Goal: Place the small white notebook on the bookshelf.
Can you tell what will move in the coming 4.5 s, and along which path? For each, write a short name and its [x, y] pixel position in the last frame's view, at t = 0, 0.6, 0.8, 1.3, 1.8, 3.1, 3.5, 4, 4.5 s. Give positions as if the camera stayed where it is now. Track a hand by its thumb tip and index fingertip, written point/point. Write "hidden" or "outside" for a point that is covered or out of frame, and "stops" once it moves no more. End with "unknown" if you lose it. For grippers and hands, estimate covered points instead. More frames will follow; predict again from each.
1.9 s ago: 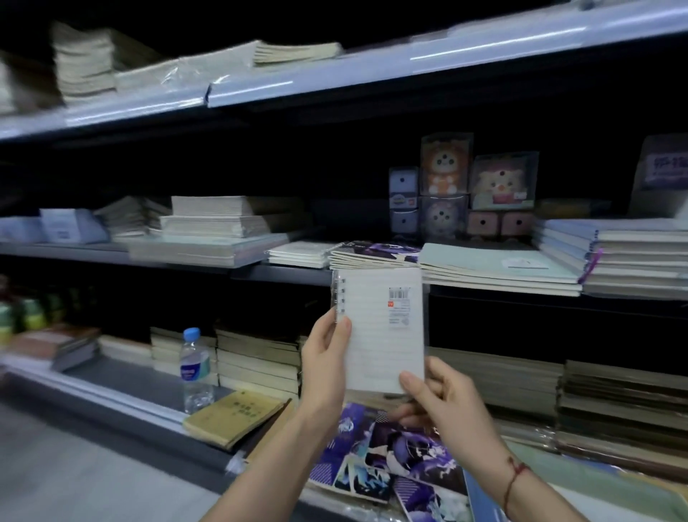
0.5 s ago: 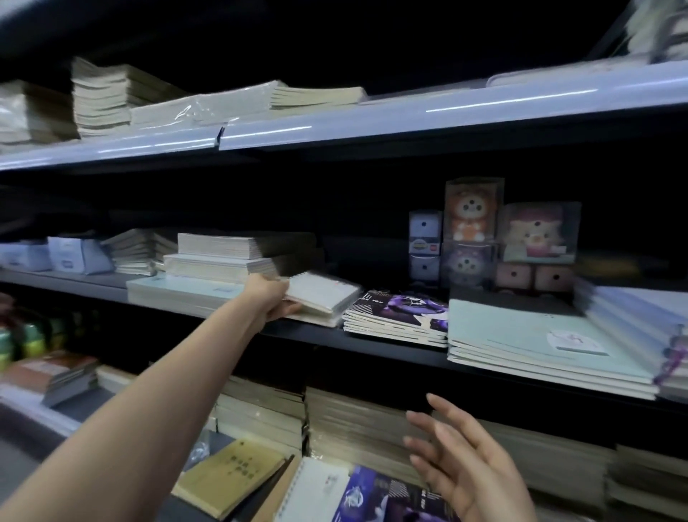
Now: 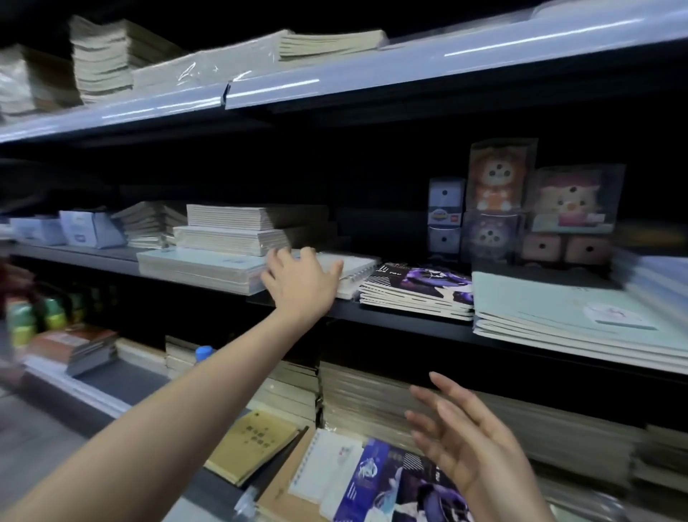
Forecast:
small white spiral notebook: [344, 266] [338, 266] [337, 266] [343, 266] [339, 265] [329, 260] stops
left hand: [338, 256]/[311, 249] [349, 277]/[310, 252] [357, 277]/[316, 257] [362, 279]/[322, 257] [338, 284]/[327, 264] [310, 270]/[331, 266] [295, 258]/[309, 248] [285, 270]/[300, 260] [309, 296]/[309, 255]
right hand: [434, 410]/[423, 379] [435, 402]/[423, 371] [432, 394]/[421, 364] [430, 391]/[420, 362] [406, 342]/[394, 317] [340, 279]/[349, 265] [347, 272]/[353, 265] [344, 284]/[351, 264] [338, 289]/[346, 269]

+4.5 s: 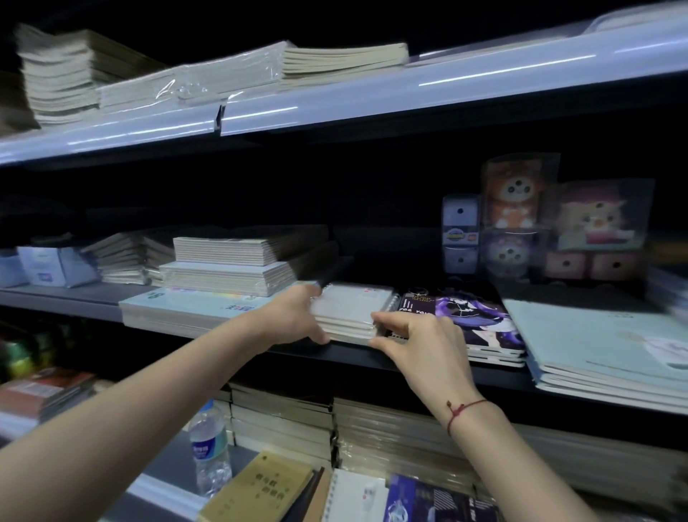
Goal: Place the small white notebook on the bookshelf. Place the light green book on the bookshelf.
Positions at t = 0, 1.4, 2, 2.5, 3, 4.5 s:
left hand: [329, 340]/[320, 290] [302, 311]/[317, 285] [340, 310]/[342, 278] [546, 455]/[529, 394] outside outside
right hand: [366, 336]/[371, 310] [407, 314]/[388, 287] [437, 369]/[428, 339] [568, 449]/[562, 416] outside outside

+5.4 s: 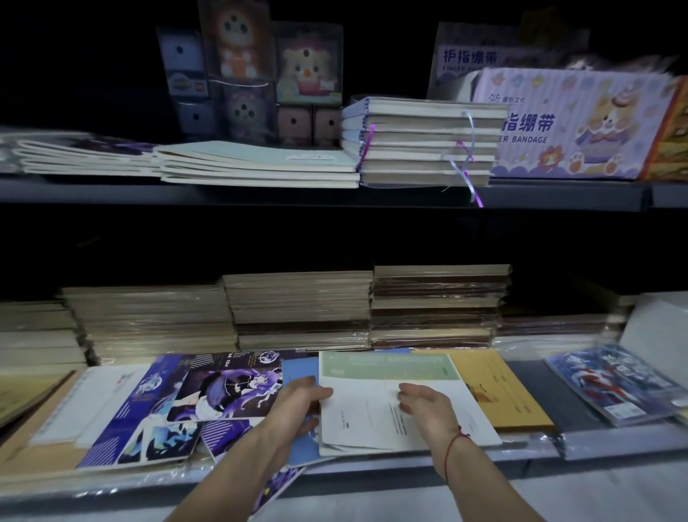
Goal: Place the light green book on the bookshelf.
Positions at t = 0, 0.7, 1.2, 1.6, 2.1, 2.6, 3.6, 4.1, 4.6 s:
light green and white book: [392, 400] [387, 399] [359, 353] [328, 352] [333, 336] [240, 275] [254, 117] outside outside
left hand: [330, 395]/[322, 383] [333, 386]/[335, 386] [274, 348]/[283, 342] [247, 375]/[257, 373] [255, 383]/[246, 370] [193, 330]/[199, 329] [156, 214]/[184, 211] [93, 133]/[149, 148] [98, 99]/[113, 85]
right hand: [402, 399]/[394, 390] [403, 395]/[397, 387] [432, 395]/[437, 385] [415, 356]/[417, 347] [423, 324]/[429, 313] [345, 223]/[355, 200] [364, 150]/[354, 153] [326, 145]/[320, 119] [317, 110]/[309, 78]

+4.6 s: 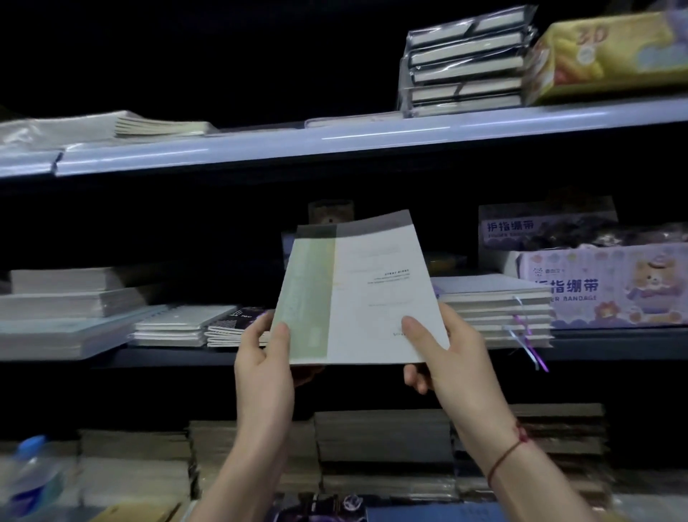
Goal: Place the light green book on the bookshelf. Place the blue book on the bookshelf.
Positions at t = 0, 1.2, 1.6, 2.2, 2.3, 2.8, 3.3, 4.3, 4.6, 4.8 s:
light green and white book: [357, 291] [356, 319] stops
left hand: [278, 321]/[284, 308] [283, 331]/[286, 317] [294, 338]/[288, 316] [300, 340]/[288, 311] [303, 340]/[285, 310] [303, 341]/[285, 312] [291, 350]/[287, 326] [281, 369]/[285, 344] [309, 455]/[316, 441] [336, 482]/[343, 476]
right hand: [408, 318]/[401, 297] [421, 330]/[427, 314] [426, 334]/[421, 322] [417, 338]/[410, 318] [415, 336]/[408, 315] [413, 336]/[405, 314] [403, 348]/[397, 325] [389, 379]/[369, 363] [376, 481]/[357, 471] [398, 491]/[386, 476]

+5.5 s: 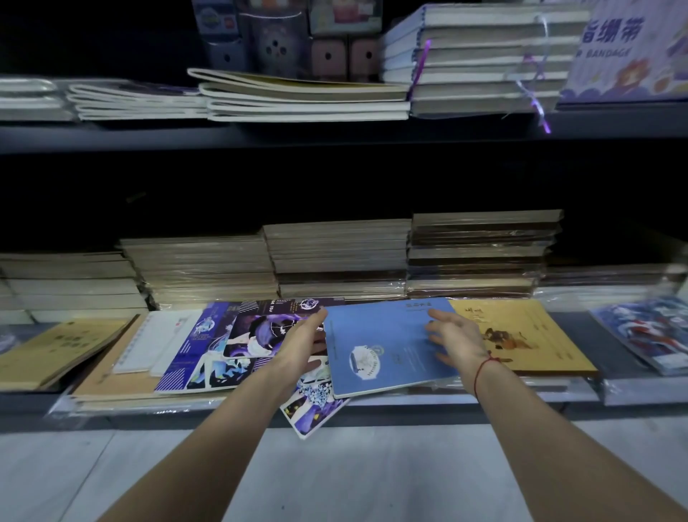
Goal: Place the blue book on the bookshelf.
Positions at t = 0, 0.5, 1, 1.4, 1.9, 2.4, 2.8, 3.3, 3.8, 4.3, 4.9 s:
blue book: [389, 346] [399, 341] [406, 341] [406, 334] [399, 322] [382, 301] [369, 293] [364, 272] [362, 267] [347, 281] [337, 282]
left hand: [325, 312]/[332, 320] [331, 319]/[336, 325] [333, 330]/[327, 322] [340, 313]/[340, 304] [309, 281]/[319, 291] [286, 279]/[296, 292] [292, 292]/[257, 281] [324, 292]/[317, 262] [316, 305]/[316, 294] [310, 321]/[314, 305] [300, 324]/[302, 300]
right hand: [427, 328]/[425, 311] [458, 337]/[459, 322] [472, 346]/[469, 329] [461, 343]/[474, 328] [449, 307]/[452, 305] [438, 269]/[440, 273] [424, 244]/[428, 247] [367, 219]/[371, 212] [362, 217]/[366, 201] [356, 226]/[344, 197] [399, 308]/[427, 277]

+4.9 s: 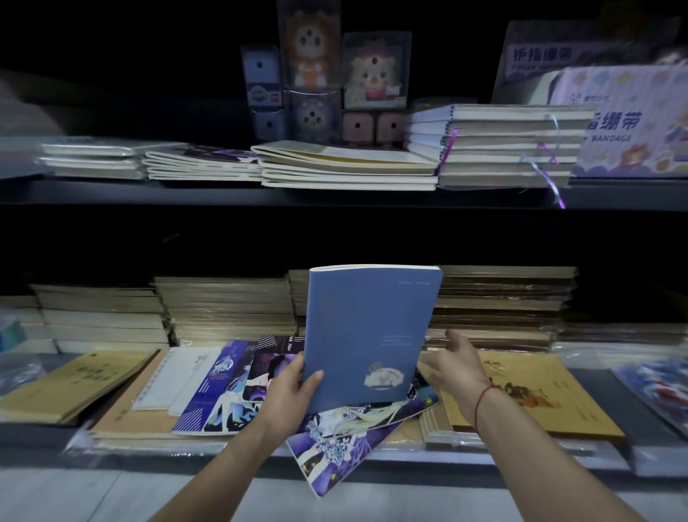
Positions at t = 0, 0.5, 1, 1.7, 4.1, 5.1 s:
blue book: [368, 335] [368, 336] [368, 339] [372, 357] [322, 132] [340, 96]
left hand: [321, 369]/[323, 346] [319, 373]/[324, 347] [321, 357]/[325, 345] [313, 350]/[328, 353] [194, 130]/[237, 140] [255, 203]/[235, 157]
right hand: [418, 358]/[446, 328] [410, 342]/[402, 333] [413, 325]/[406, 330] [415, 338]/[415, 335] [436, 108]/[397, 130] [415, 179]/[414, 136]

